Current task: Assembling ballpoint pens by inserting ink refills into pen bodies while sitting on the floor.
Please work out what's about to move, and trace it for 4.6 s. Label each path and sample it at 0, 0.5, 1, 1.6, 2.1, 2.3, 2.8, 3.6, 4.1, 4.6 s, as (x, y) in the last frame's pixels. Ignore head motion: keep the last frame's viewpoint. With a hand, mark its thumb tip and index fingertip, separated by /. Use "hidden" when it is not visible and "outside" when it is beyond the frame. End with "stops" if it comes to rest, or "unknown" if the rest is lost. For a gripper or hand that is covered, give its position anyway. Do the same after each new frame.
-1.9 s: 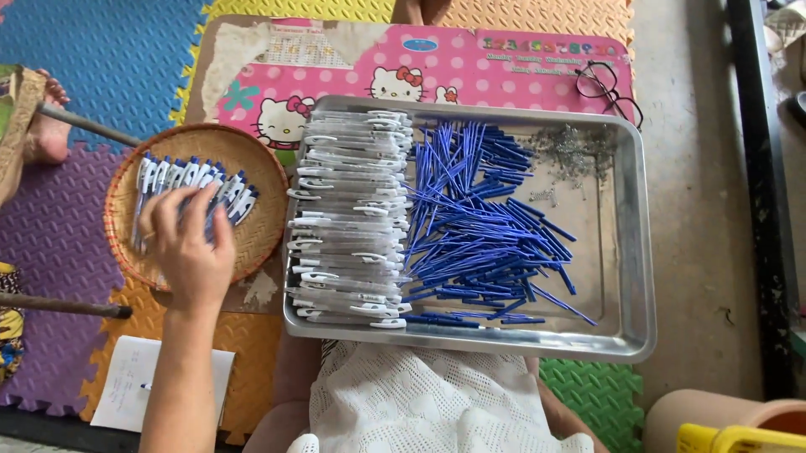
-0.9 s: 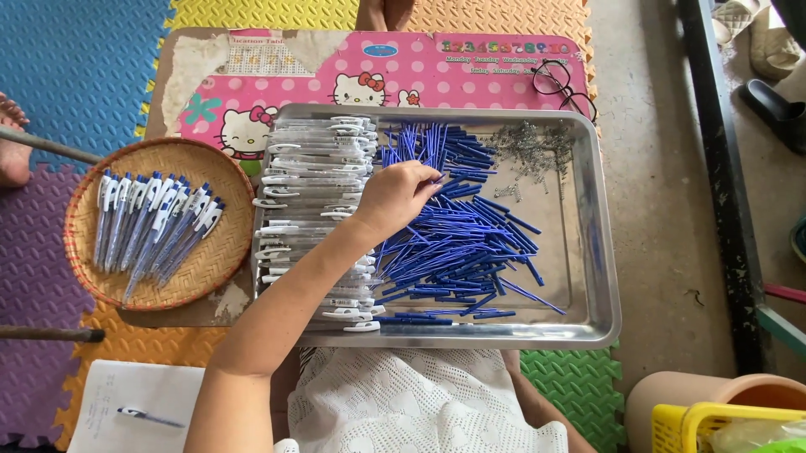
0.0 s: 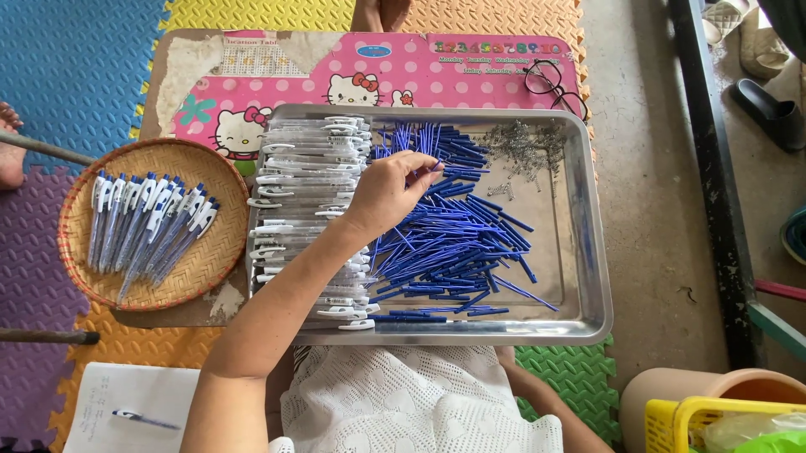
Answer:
blue ink refill: (427, 171) (424, 173) (430, 167) (532, 302) (580, 289) (570, 290) (564, 290) (552, 270) (472, 209) (479, 210)
small metal spring: hidden hidden hidden hidden hidden hidden hidden (459, 210) (415, 216) (421, 219)
left hand: (434, 176)/(439, 162) (431, 177)/(435, 165) (442, 175)/(446, 164) (527, 294)/(523, 302) (470, 187)/(466, 168) (470, 185)/(465, 178) (522, 203)/(508, 182) (452, 224)/(462, 210) (418, 221)/(408, 192) (419, 224)/(415, 196)
right hand: (485, 388)/(472, 388) (472, 384)/(463, 377) (497, 364)/(485, 354) (541, 309)/(539, 288) (634, 282)/(618, 279) (618, 279)/(603, 274) (607, 278)/(594, 272) (599, 265)/(585, 254) (535, 204)/(525, 193) (538, 208)/(526, 195)

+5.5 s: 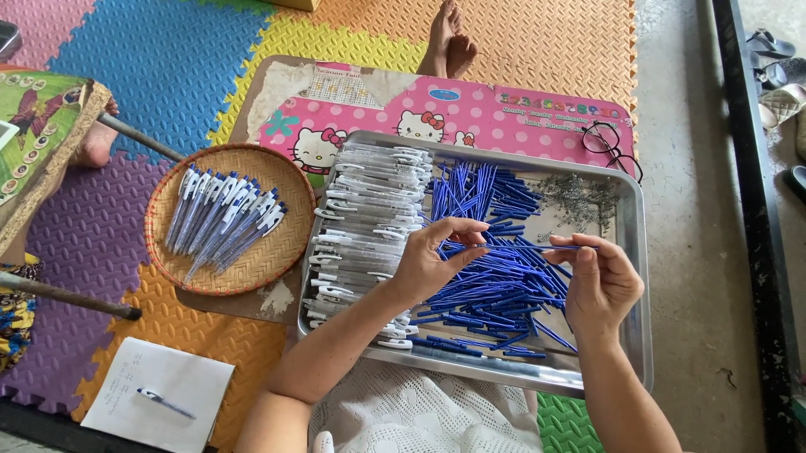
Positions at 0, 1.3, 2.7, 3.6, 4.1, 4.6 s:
blue ink refill: (538, 247) (593, 219) (585, 225) (574, 220) (566, 221) (551, 223)
small metal spring: (487, 245) (573, 221) (560, 228) (553, 223) (546, 225) (519, 220)
left hand: (482, 253)/(487, 227) (477, 220)/(486, 219) (486, 207)/(490, 201) (358, 198)/(371, 195) (361, 191)/(379, 168) (432, 196)/(433, 185)
right hand: (588, 251)/(577, 238) (621, 223)/(608, 209) (623, 223)/(608, 208) (605, 220)/(593, 211) (596, 220)/(584, 212) (601, 230)/(590, 216)

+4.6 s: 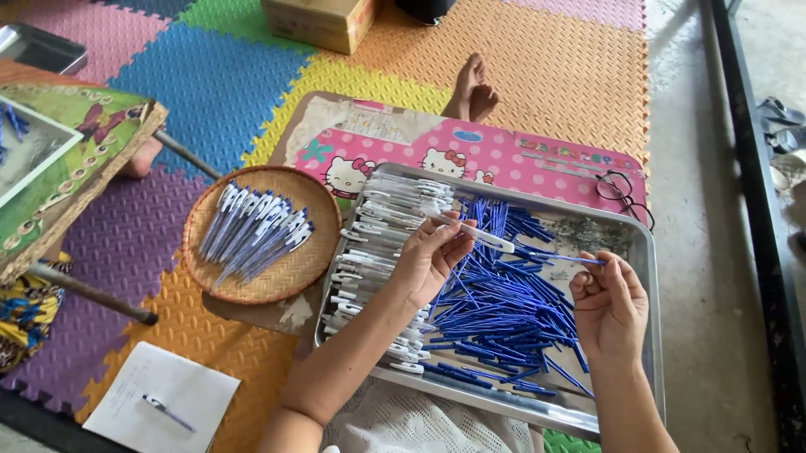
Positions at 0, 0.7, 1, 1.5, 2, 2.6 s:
blue ink refill: (567, 258) (565, 255) (576, 262) (575, 258) (519, 264) (526, 260)
clear pen barrel with white clip: (471, 232) (481, 238) (485, 244) (485, 246) (497, 262) (519, 261)
left hand: (455, 223)/(456, 213) (463, 233)/(463, 224) (472, 241)/(469, 231) (476, 247)/(471, 238) (495, 263)/(486, 259) (487, 279)/(506, 275)
right hand: (614, 267)/(604, 253) (613, 262)/(602, 249) (622, 266)/(612, 253) (628, 265)/(620, 252) (579, 268)/(565, 258) (572, 259)/(543, 237)

